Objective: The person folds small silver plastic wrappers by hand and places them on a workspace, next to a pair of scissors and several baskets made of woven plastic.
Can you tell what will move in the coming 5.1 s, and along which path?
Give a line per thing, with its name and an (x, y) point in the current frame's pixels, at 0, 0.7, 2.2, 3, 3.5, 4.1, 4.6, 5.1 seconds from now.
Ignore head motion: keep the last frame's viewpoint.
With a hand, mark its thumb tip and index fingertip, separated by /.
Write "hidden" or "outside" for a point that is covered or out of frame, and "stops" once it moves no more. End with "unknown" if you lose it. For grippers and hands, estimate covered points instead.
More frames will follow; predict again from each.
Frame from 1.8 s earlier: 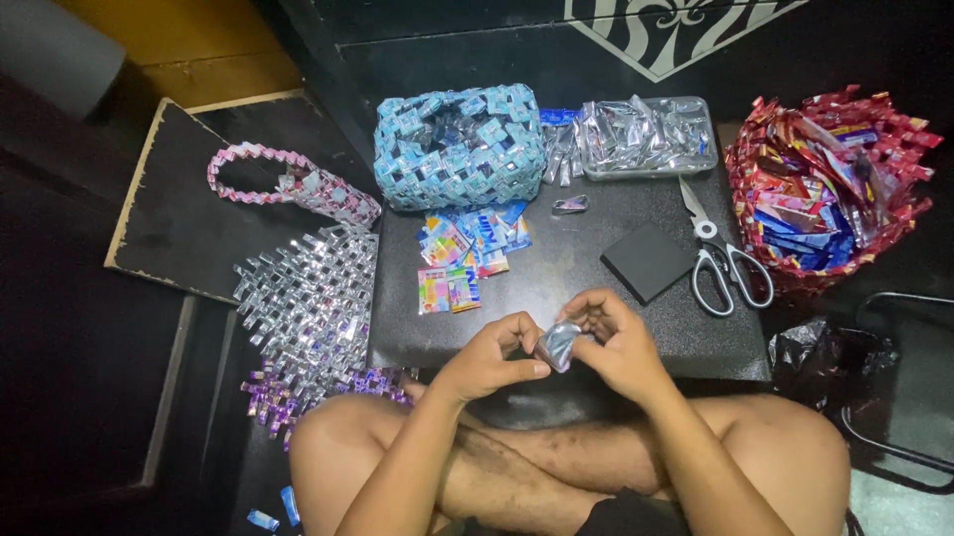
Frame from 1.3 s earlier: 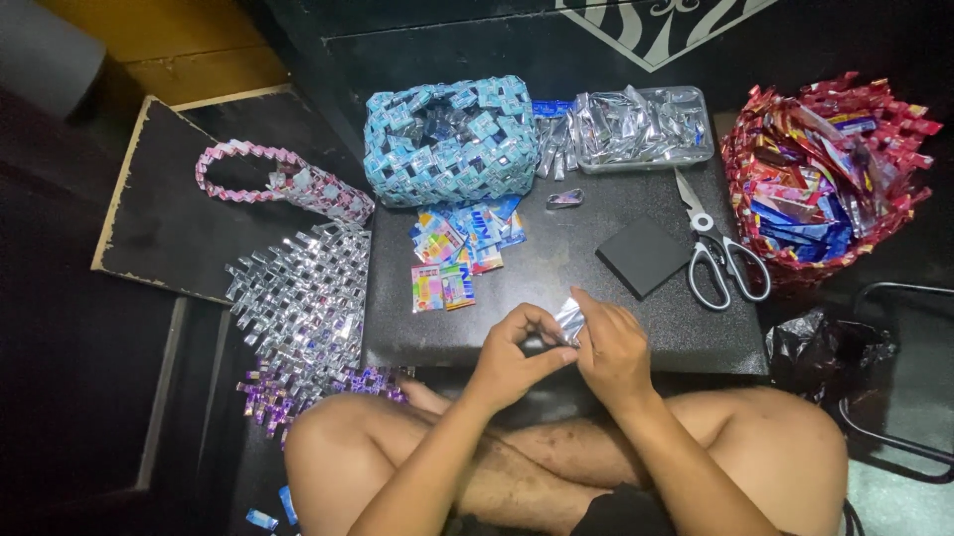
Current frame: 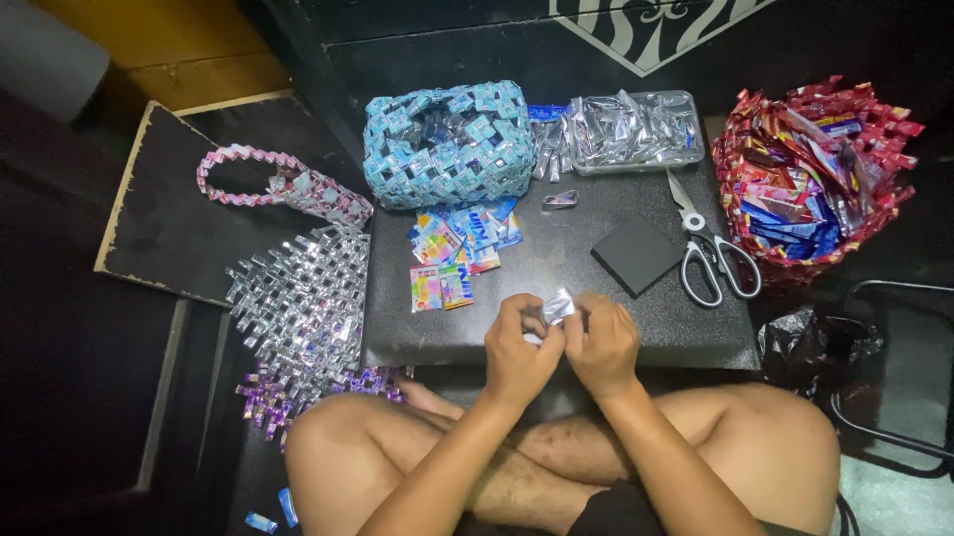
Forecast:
left hand: (550, 326)/(536, 308) (566, 337)/(550, 316) (543, 298)/(545, 308) (541, 299)/(541, 287) (543, 305)/(535, 296) (551, 324)/(547, 302) (557, 331)/(545, 317) (541, 308)/(528, 299)
right hand: (575, 298)/(576, 307) (579, 304)/(576, 317) (547, 320)/(560, 312) (549, 325)/(558, 326) (562, 320)/(570, 326) (582, 298)/(577, 289) stops

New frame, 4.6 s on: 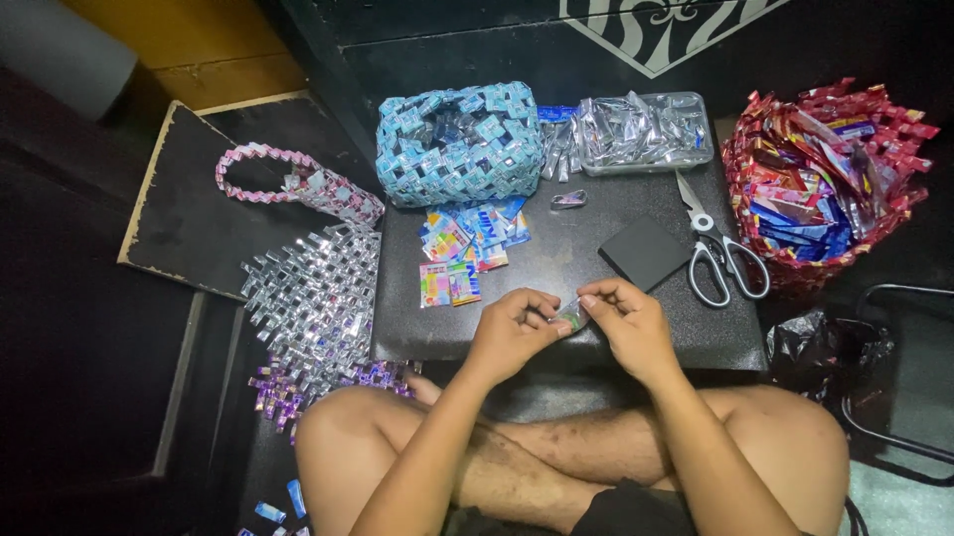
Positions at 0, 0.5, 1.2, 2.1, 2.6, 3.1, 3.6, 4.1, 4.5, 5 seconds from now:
flat black square block: (645, 255) (645, 255) (645, 255) (596, 301) (597, 307) (597, 306) (635, 280) (638, 270) stops
left hand: (563, 333)/(551, 319) (547, 311)/(534, 302) (566, 313)/(560, 306) (553, 323)/(559, 294) (552, 322)/(556, 297) (550, 323)/(554, 298) (552, 322)/(556, 299) (557, 325)/(562, 301) (574, 340)/(561, 303) (551, 321)/(548, 299)
right hand: (585, 300)/(579, 292) (582, 306)/(581, 298) (592, 293)/(597, 304) (601, 339)/(585, 309) (606, 345)/(587, 318) (606, 344)/(588, 315) (629, 307)/(620, 270) (580, 318)/(571, 296) (576, 314)/(571, 300) (569, 315)/(573, 307)

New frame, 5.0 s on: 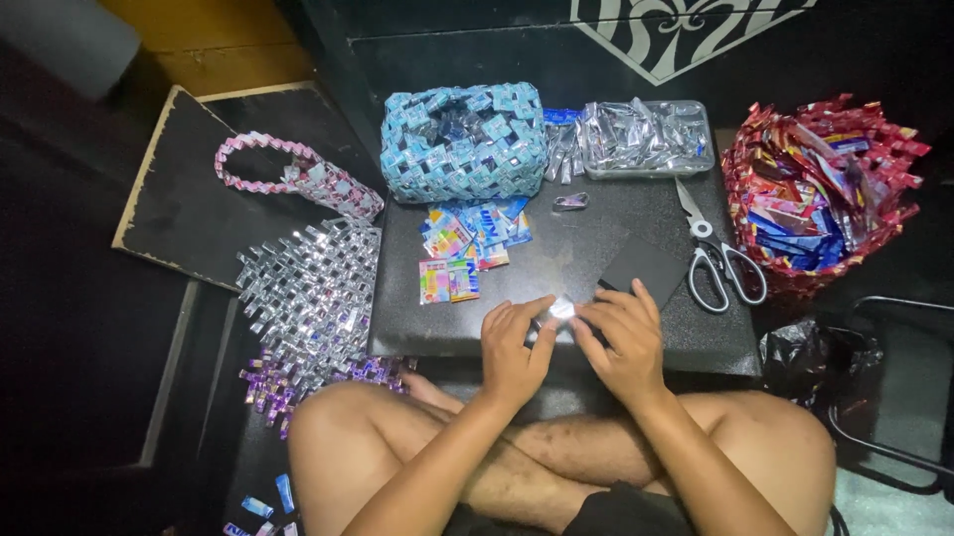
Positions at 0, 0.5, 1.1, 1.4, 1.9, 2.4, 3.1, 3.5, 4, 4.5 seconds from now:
small silver plastic wrapper: (560, 313) (559, 325) (554, 335) (555, 328) (558, 329) (561, 331) (574, 323) (583, 336) (566, 327) (576, 337)
left hand: (555, 322)/(553, 300) (549, 325)/(546, 294) (551, 326)/(546, 294) (544, 320)/(540, 293) (550, 320)/(553, 304) (550, 319)/(555, 303) (535, 313)/(565, 342) (550, 341)/(574, 354) (544, 327)/(547, 335) (553, 342)/(565, 344)
right hand: (573, 317)/(577, 309) (569, 326)/(574, 316) (564, 333)/(566, 322) (561, 339)/(564, 326) (564, 331)/(566, 316) (572, 331)/(569, 320) (604, 314)/(599, 319) (589, 328)/(611, 340) (596, 301)/(581, 280) (584, 315)/(575, 286)

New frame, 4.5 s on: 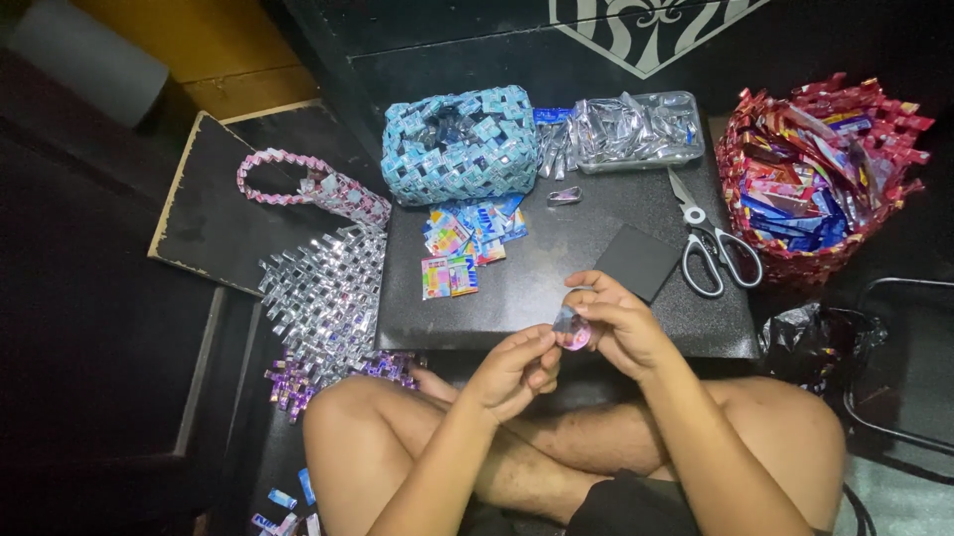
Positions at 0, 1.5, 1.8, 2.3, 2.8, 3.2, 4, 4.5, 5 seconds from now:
small silver plastic wrapper: (572, 329) (566, 338) (554, 340) (576, 334) (583, 330) (576, 345) (575, 343) (572, 337) (555, 328)
left hand: (549, 334)/(561, 336) (576, 365)/(557, 364) (538, 350)/(536, 327) (569, 360)/(555, 343) (584, 345)/(570, 335) (567, 372)/(565, 356) (573, 374)/(563, 359) (579, 366)/(560, 355) (557, 334)/(545, 335)
right hand: (579, 308)/(571, 281) (584, 320)/(574, 323) (570, 339)/(574, 324) (590, 324)/(581, 299) (581, 310)/(585, 314) (580, 321)/(574, 326) (573, 321)/(580, 318) (578, 312)/(575, 309) (560, 328)/(557, 314)

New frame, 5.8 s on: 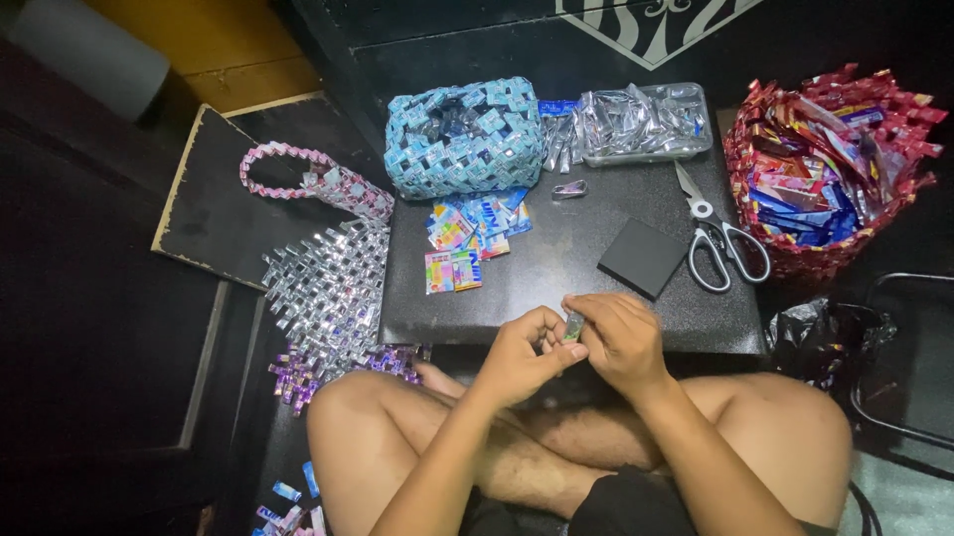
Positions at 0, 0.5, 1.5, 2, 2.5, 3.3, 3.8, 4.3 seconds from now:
small silver plastic wrapper: (572, 326) (577, 315) (572, 321) (554, 315) (539, 318) (556, 328) (572, 325) (579, 337)
left hand: (580, 351)/(566, 343) (577, 341)/(567, 327) (586, 344)/(570, 330) (533, 317)/(537, 294) (534, 305)/(535, 293) (547, 339)/(545, 305) (565, 354)/(557, 330) (587, 370)/(559, 341)
right hand: (587, 308)/(569, 301) (583, 310)/(570, 300) (580, 308)/(577, 306) (578, 311)/(570, 296) (554, 335)/(556, 335) (576, 324)/(575, 329) (585, 314)/(579, 311) (584, 315)/(582, 320)

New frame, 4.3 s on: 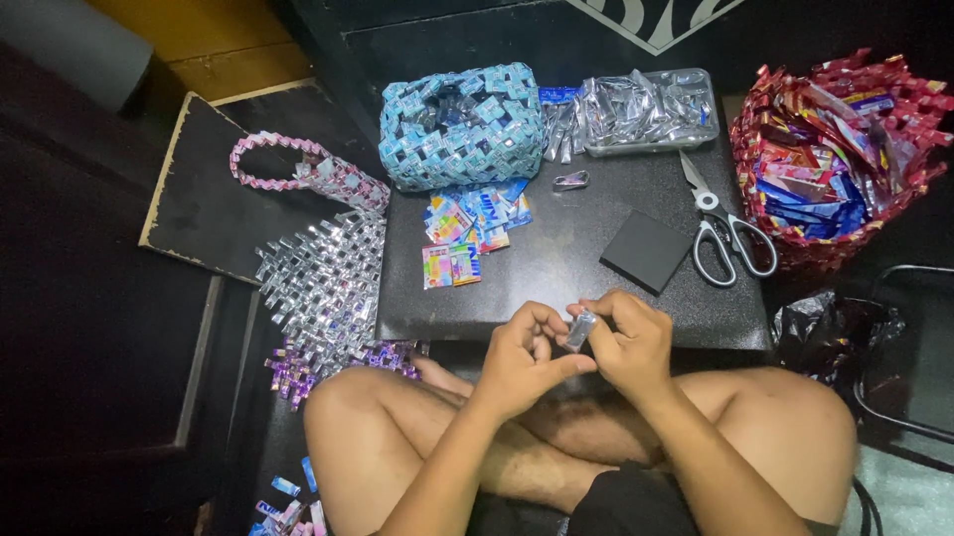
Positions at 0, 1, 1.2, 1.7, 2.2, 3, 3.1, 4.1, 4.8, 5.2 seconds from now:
small silver plastic wrapper: (580, 331) (572, 328) (570, 331) (565, 331) (553, 334) (565, 334) (567, 329) (566, 327) (558, 315) (556, 314)
left hand: (588, 365)/(559, 335) (574, 351)/(566, 341) (564, 359)/(559, 347) (567, 356)/(557, 346) (561, 353)/(542, 350) (575, 364)/(556, 360) (576, 355)/(561, 357) (577, 352)/(558, 338) (570, 330)/(556, 321) (569, 326)/(556, 313)
right hand: (584, 308)/(582, 314) (582, 310)/(566, 307) (576, 316)/(562, 311) (574, 314)/(565, 311) (561, 331)/(548, 315) (569, 316)/(565, 312) (571, 312)/(567, 310) (568, 314)/(565, 304) (566, 310)/(562, 298) (564, 310)/(554, 296)

